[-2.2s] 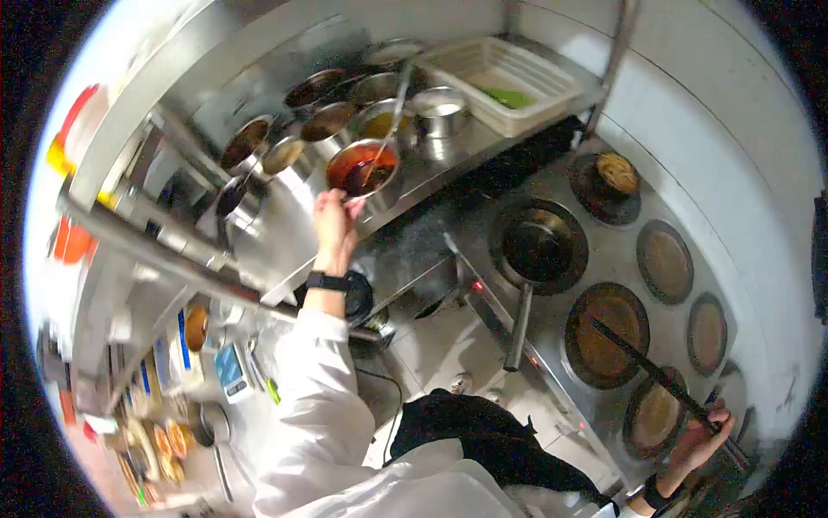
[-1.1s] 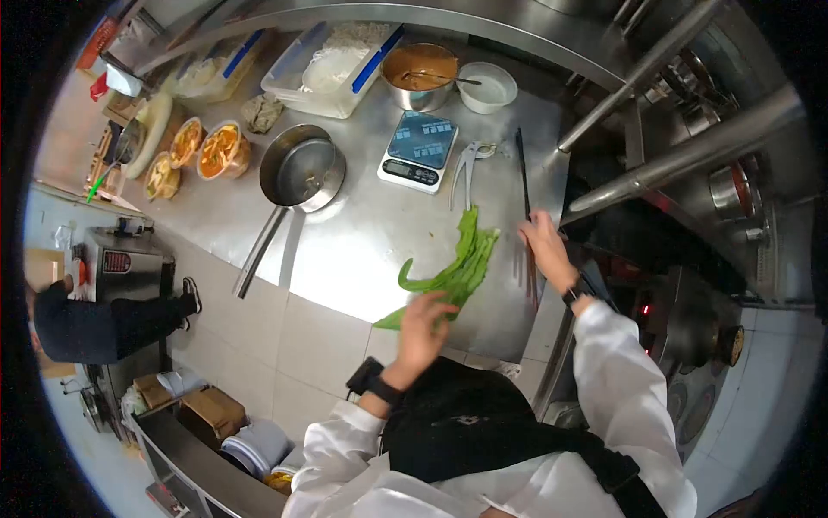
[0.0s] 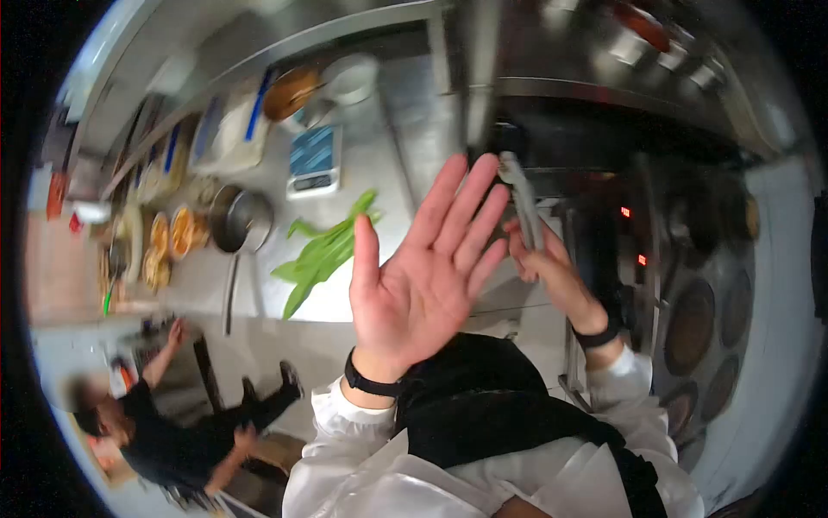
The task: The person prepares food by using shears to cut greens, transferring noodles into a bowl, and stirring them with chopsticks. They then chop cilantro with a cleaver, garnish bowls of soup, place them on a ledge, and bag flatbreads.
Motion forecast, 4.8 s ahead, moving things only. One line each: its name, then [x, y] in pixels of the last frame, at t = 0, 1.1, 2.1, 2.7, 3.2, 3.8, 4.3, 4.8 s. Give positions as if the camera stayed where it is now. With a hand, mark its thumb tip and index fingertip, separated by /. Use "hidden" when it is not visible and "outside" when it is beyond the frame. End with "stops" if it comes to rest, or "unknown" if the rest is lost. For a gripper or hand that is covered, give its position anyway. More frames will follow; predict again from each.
metal pot gripper: [523, 205] [755, 259] [768, 268] [740, 328] [505, 339] [412, 304] [393, 313] [383, 318]
black pot of noodles: [741, 216] [741, 216] [762, 228] [716, 236] [436, 279] [359, 264] [342, 264] [324, 270]
black pot tray: hidden [498, 135] [585, 204] [524, 286] [399, 308] [368, 275] [367, 264] [357, 267]
left hand: [363, 209]/[459, 160] [500, 152]/[501, 152] [575, 228]/[550, 221] [505, 332]/[491, 306] [402, 344]/[386, 324] [361, 308]/[349, 294] [347, 290]/[345, 288] [335, 298]/[337, 289]
right hand: [519, 245]/[507, 233] [755, 261]/[749, 260] [762, 281]/[764, 274] [737, 368]/[733, 339] [525, 376]/[506, 357] [419, 328]/[417, 320] [396, 337]/[393, 323] [387, 345]/[382, 330]

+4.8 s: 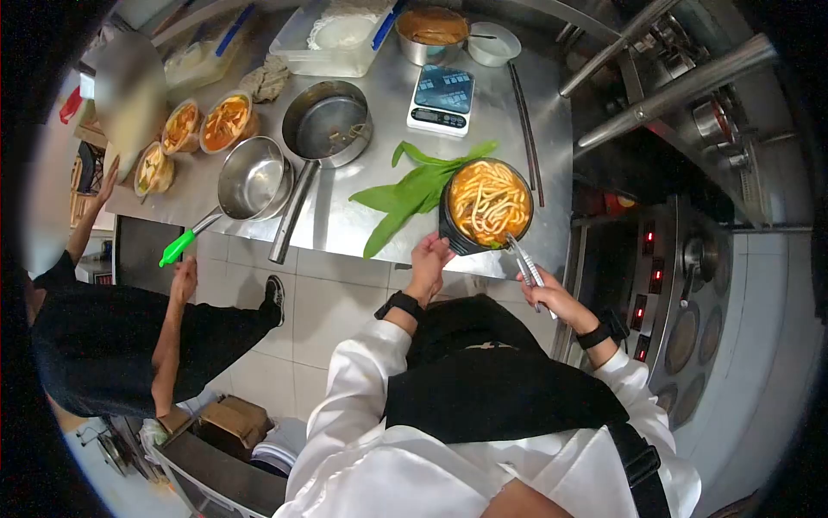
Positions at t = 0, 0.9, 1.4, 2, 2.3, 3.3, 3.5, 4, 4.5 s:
long dark chopsticks: [528, 132] [528, 132] [570, 139] [644, 213] [608, 215] [601, 211] [605, 209] [635, 186] [637, 195]
bunch of leafy greens: [414, 192] [414, 192] [414, 192] [414, 192] [425, 181] [402, 222] [396, 232] stops
metal pot gripper: [527, 267] [491, 95] stops
black pot of noodles: [489, 203] [510, 179] stops
black pot tray: [480, 215] [481, 221] [486, 213] [501, 196] stops
left hand: [446, 242]/[446, 233] [445, 241]/[445, 234] [458, 238]/[460, 230] [474, 228]/[473, 220] [457, 178]/[466, 150] [418, 227]/[406, 211] [411, 238]/[404, 227] stops
right hand: [530, 294]/[518, 280] [519, 101]/[524, 86] [569, 136]/[570, 140] [648, 191]/[638, 200] [607, 194]/[595, 194] [613, 196]/[604, 206] [619, 192]/[610, 203] [649, 159]/[634, 177] [645, 177]/[633, 182]

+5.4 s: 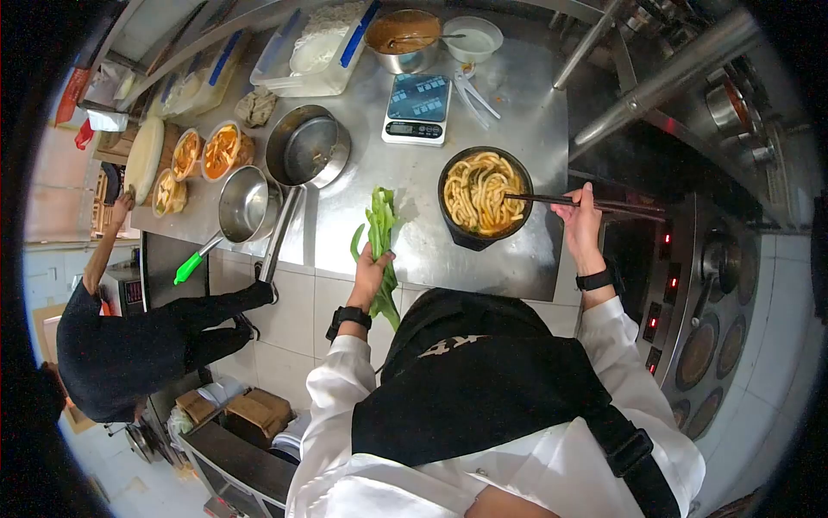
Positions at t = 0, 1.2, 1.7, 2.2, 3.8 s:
bunch of leafy greens: [379, 249] [544, 253] hidden [785, 176] [785, 176]
left hand: [389, 256]/[388, 243] [404, 306]/[390, 252] [511, 221]/[487, 185] [593, 248]/[583, 216] unknown
right hand: [590, 186]/[576, 197] [586, 273]/[578, 265] unknown

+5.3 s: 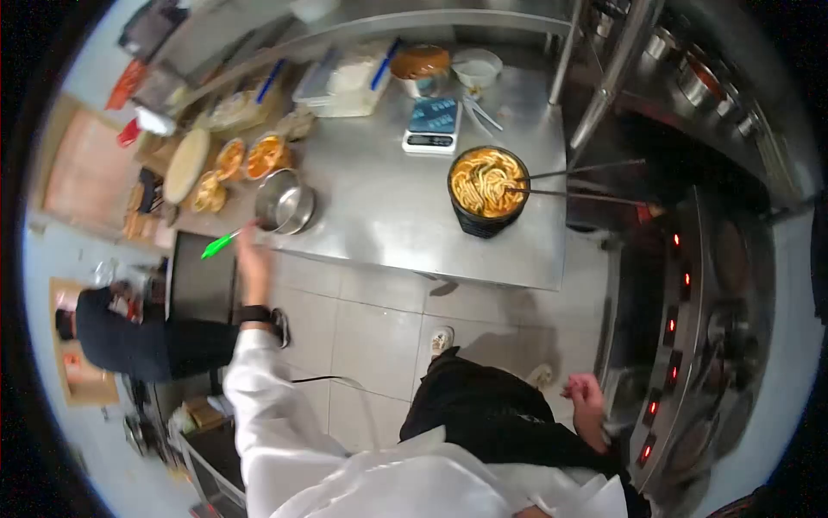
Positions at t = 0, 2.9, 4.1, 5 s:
long dark chopsticks: [576, 183] [576, 183] [566, 164] [577, 206]
left hand: [269, 246]/[259, 224] [543, 502]/[544, 490] [408, 303]/[410, 297] [465, 224]/[461, 223]
right hand: [574, 385]/[573, 380] outside [542, 144]/[536, 156] [572, 185]/[559, 191]

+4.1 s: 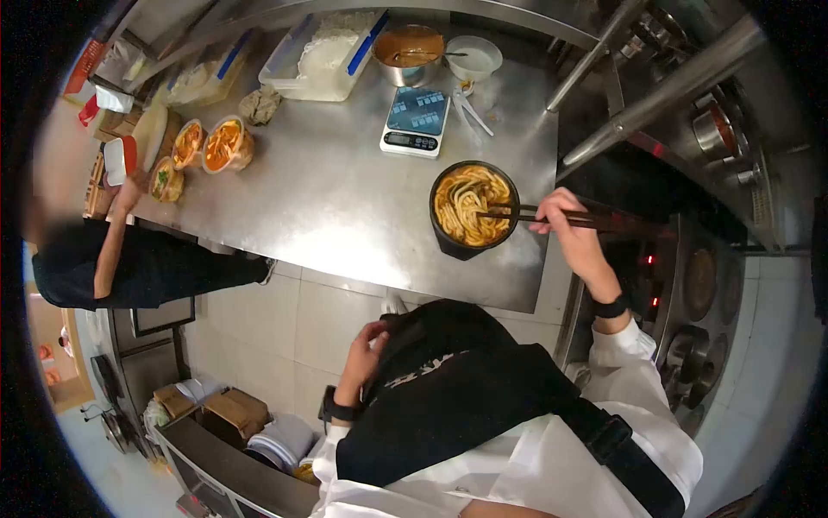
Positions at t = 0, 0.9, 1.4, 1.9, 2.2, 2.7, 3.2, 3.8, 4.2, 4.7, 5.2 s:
long dark chopsticks: [569, 218] [557, 241] [527, 240] [486, 228] [480, 226] [463, 225] [434, 199] [447, 221] [472, 214] [444, 196] [452, 208]
left hand: [384, 333]/[384, 324] [444, 245]/[439, 242] [411, 248]/[408, 244] [376, 253]/[373, 252] [373, 252]/[368, 254] [373, 245]/[368, 247] [351, 296]/[358, 291] [347, 435]/[369, 432] [361, 462]/[379, 457] [362, 313]/[374, 309] [362, 296]/[370, 295]
right hand: [553, 204]/[542, 213] [567, 230]/[552, 232] [542, 231]/[533, 233] [506, 213]/[496, 217] [500, 210]/[487, 218] [478, 207]/[467, 219] [458, 180]/[445, 195] [458, 203]/[451, 214] [494, 191]/[484, 200] [461, 176]/[454, 194] [468, 194]/[462, 206]

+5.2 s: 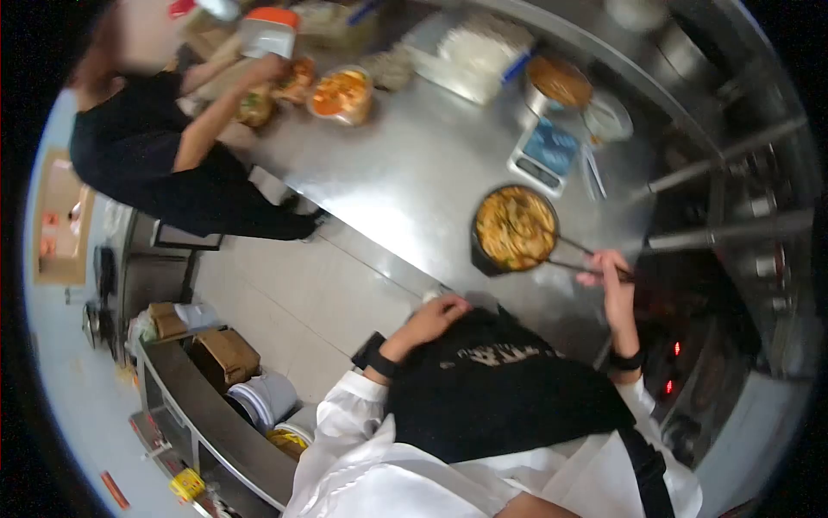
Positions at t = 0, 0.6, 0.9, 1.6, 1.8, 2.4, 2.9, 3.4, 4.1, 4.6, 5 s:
long dark chopsticks: [608, 268] [605, 275] [619, 277] [623, 271] [626, 270] [605, 267] [633, 268] [631, 280] [636, 273] [616, 254] [622, 258]
left hand: [465, 308]/[468, 308] [480, 267]/[475, 267] [475, 257]/[470, 257] [468, 251]/[458, 254] [467, 253]/[459, 257] [453, 307]/[461, 305] [458, 324]/[461, 322] [460, 320]/[463, 312] [455, 327]/[459, 320] [465, 329]/[465, 328] [448, 334]/[448, 328]
right hand: [609, 256]/[595, 262] [617, 263]/[602, 269] [621, 258]/[603, 273] [632, 257]/[618, 270] [632, 259]/[617, 269] [609, 252]/[595, 255] [640, 248]/[625, 265] [630, 258]/[615, 271] [638, 254]/[618, 266] [612, 236]/[600, 252] [624, 267]/[624, 263]

